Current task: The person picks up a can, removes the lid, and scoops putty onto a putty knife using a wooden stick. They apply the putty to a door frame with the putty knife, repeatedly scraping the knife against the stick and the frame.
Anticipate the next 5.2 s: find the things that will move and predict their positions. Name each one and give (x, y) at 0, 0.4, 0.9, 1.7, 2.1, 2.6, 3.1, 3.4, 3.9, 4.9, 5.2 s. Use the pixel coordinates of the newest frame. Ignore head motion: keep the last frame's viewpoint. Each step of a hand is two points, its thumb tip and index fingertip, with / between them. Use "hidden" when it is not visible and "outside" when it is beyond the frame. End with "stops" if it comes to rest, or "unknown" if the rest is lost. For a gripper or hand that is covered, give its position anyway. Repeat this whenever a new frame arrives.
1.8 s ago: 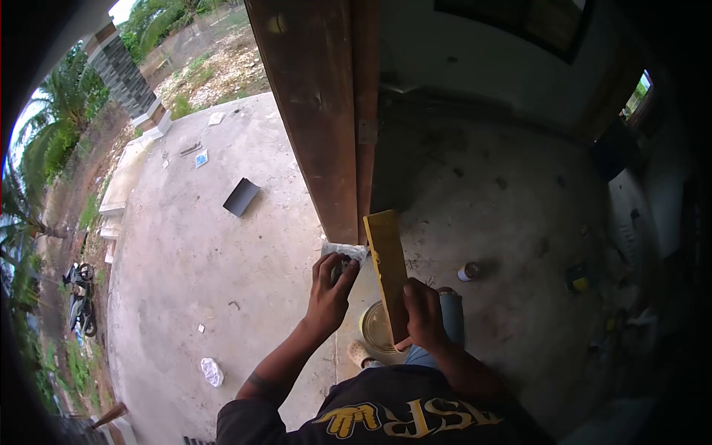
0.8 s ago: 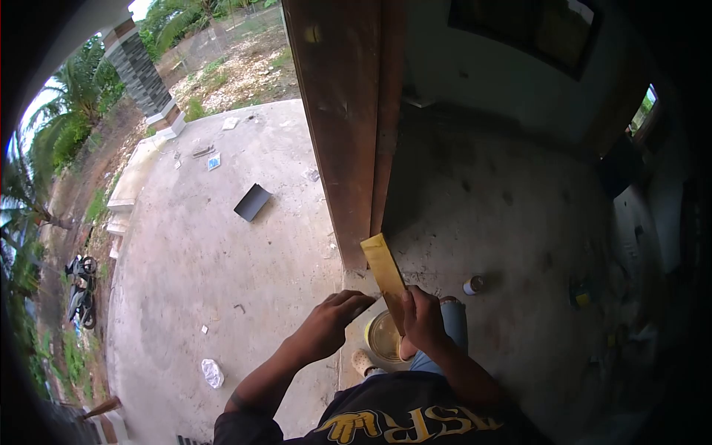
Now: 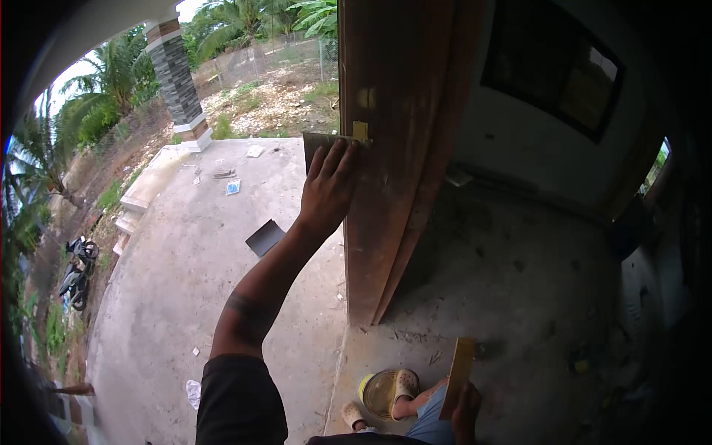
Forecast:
metal putty knife: (327, 145) (323, 123) (341, 128) (334, 117) (387, 101) (401, 239) (424, 367) (376, 364) (366, 371) (376, 373) (392, 381)
flat wooden stick with yellow putty: (458, 376) (457, 370) (453, 365) (453, 370) (452, 373) (456, 372) (425, 343) (422, 376) (415, 392) (408, 392) (408, 384)
left hand: (349, 189)/(361, 164) (347, 164)/(368, 134) (362, 169)/(379, 144) (359, 153)/(386, 128) (410, 137)/(430, 115) (405, 257)/(418, 236) (414, 393)/(430, 388) (377, 390)/(390, 380) (353, 393)/(377, 384) (376, 399)/(405, 390) (365, 393)/(400, 384)
right hand: (467, 387)/(461, 381) (464, 383)/(460, 383) (463, 376)/(456, 379) (464, 378)/(455, 382) (461, 385)/(455, 383) (460, 384)/(460, 377) (435, 385)/(429, 386) (426, 397)/(427, 394) (430, 409)/(433, 410) (422, 409)/(426, 409) (420, 400)/(424, 401)

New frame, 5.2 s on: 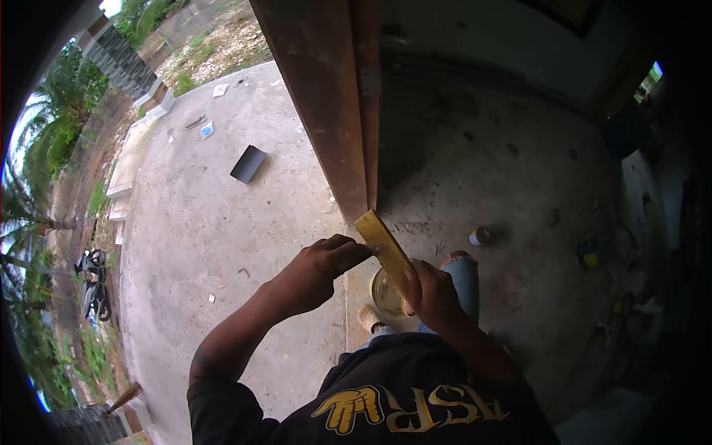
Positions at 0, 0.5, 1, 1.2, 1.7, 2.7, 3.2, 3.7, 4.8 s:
metal putty knife: (363, 248) (340, 257) (304, 278) (311, 290) (304, 302) (285, 328) (328, 265) (297, 276) (306, 292)
flat wooden stick with yellow putty: (388, 255) (385, 253) (381, 297) (369, 330) (369, 330) (378, 305) (366, 283) (373, 292) (386, 309)
left hand: (336, 269)/(372, 252) (339, 281)/(345, 250) (294, 288)/(312, 266) (298, 293)/(327, 281) (289, 299)/(320, 307) (270, 319)/(296, 322) (339, 302)/(348, 280) (287, 291)/(299, 263) (289, 302)/(321, 288)
right hand: (406, 273)/(412, 275) (399, 270)/(397, 268) (404, 295)/(400, 296) (393, 316)/(394, 308) (398, 316)/(399, 309) (405, 292)/(404, 291) (380, 286)/(374, 303) (398, 289)/(399, 301) (412, 301)/(411, 307)

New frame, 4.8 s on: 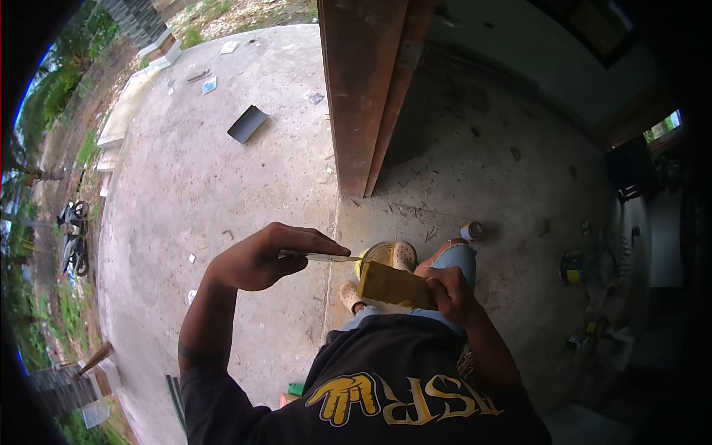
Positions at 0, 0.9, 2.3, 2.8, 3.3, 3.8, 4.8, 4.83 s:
metal putty knife: (325, 257) (345, 278) (342, 257) (345, 247) (292, 279) (286, 294) (261, 316) (260, 314)
flat wooden stick with yellow putty: (397, 286) (432, 247) (410, 248) (379, 257) (369, 268) (386, 266) (358, 250) (359, 251)
left hand: (303, 266)/(344, 253) (323, 282)/(357, 266) (321, 276)/(335, 230) (362, 288)/(362, 260) (289, 304)/(285, 258) (286, 315)/(279, 274) (264, 338)/(251, 301) (263, 338)/(250, 301)
right hand: (426, 280)/(422, 287) (445, 258)/(438, 270) (425, 256)/(415, 272) (388, 262)/(382, 285) (377, 274)/(371, 295) (391, 281)/(387, 290) (366, 263)/(364, 275) (366, 262)/(365, 275)

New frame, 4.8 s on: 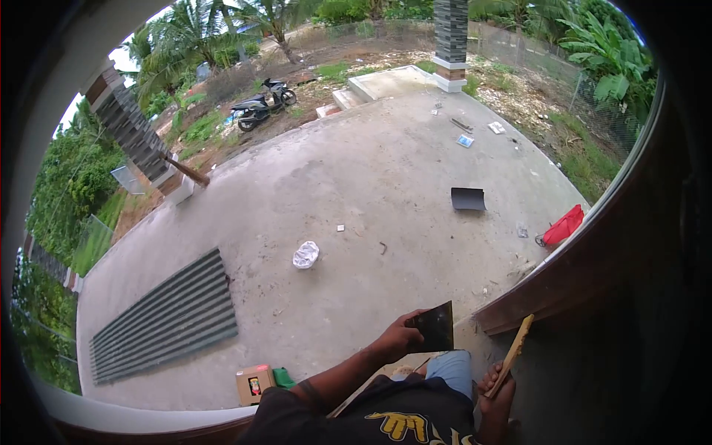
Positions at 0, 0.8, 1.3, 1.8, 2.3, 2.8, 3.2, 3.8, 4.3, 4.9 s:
metal putty knife: (433, 328) (476, 332) (510, 320) (607, 317) (605, 317) (596, 307) (560, 305) (569, 322) (567, 304) (620, 195)
flat wooden stick with yellow putty: (512, 355) (524, 379) (562, 361) (589, 349) (585, 337) (575, 331) (572, 333) (570, 329) (571, 331) (548, 361)
left hand: (418, 341)/(433, 314) (462, 336)/(478, 320) (502, 319)/(511, 310) (598, 322)/(611, 314) (591, 319)/(609, 318) (590, 313)/(601, 300) (544, 319)/(564, 317) (557, 315)/(575, 323) (560, 305)/(573, 299) (614, 222)/(629, 217)
right hand: (506, 364)/(500, 370) (521, 388)/(508, 389) (561, 373)/(553, 366) (588, 364)/(579, 366) (586, 350)/(576, 354) (575, 341)/(567, 345) (574, 344)/(565, 347) (572, 342)/(566, 349) (576, 341)/(565, 350) (552, 370)/(543, 371)

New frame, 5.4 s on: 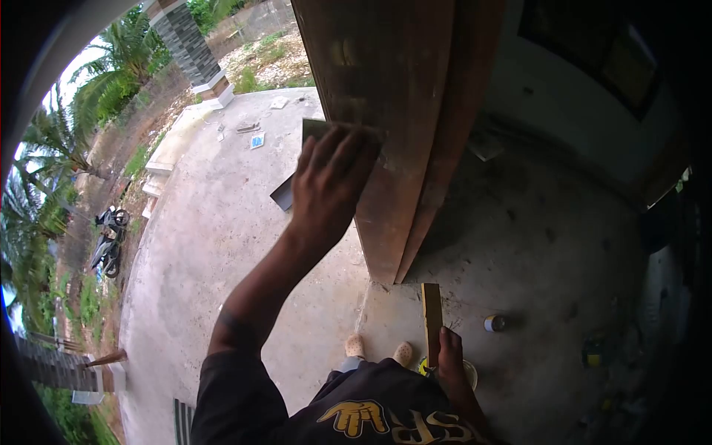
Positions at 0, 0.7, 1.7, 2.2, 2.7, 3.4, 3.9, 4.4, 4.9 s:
metal putty knife: (334, 132) (339, 209) (363, 238) (371, 248) (380, 232) (404, 188) (394, 230) (389, 249) (387, 241)
flat wooden stick with yellow putty: (432, 323) (447, 325) (421, 297) (431, 292) stops
left hand: (352, 173)/(375, 145) (352, 224)/(365, 206) (337, 206)/(366, 188) (376, 254)/(388, 247) (373, 199)/(399, 186) (406, 196)/(429, 189) (370, 135)/(403, 114) (392, 256)/(406, 249) (405, 174)/(410, 158)
right hand: (442, 329)/(436, 335) (456, 331)/(454, 332) (430, 302)/(423, 304) (438, 297)/(432, 300) (436, 304)/(430, 306) (436, 306)/(429, 307) (436, 302)/(430, 304) (436, 304)/(430, 306) (434, 300)/(427, 299)

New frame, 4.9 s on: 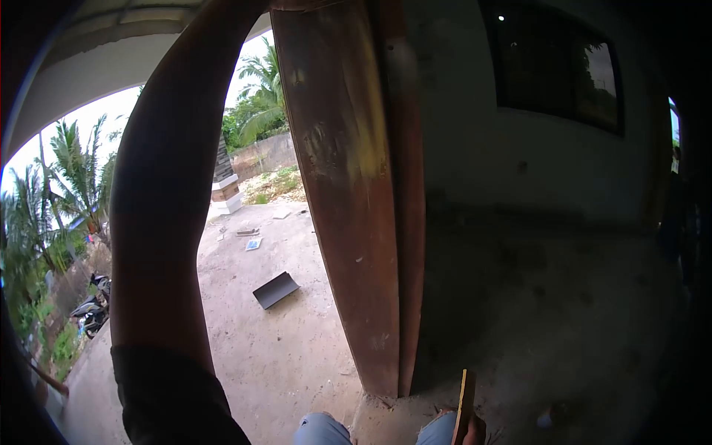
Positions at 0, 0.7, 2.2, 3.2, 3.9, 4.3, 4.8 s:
metal putty knife: (353, 220) (336, 158) (383, 343) (348, 413) (333, 415) (387, 435) (343, 419)
flat wooden stick with yellow putty: (465, 406) (470, 415) (459, 409) (398, 419) (403, 424) (397, 413) (390, 420)
left hand: (347, 14)/(355, 11) (351, 214)/(389, 175) (379, 358)/(392, 336) (338, 422)/(343, 405) (337, 428)/(335, 416) outside/(394, 444) (342, 430)/(356, 413)
right hand: (471, 412)/(458, 415) (481, 419)/(468, 422) (469, 418)/(462, 421) (407, 428)/(403, 440) (411, 432)/(406, 444) (389, 442)/(399, 434) (401, 432)/(402, 441)

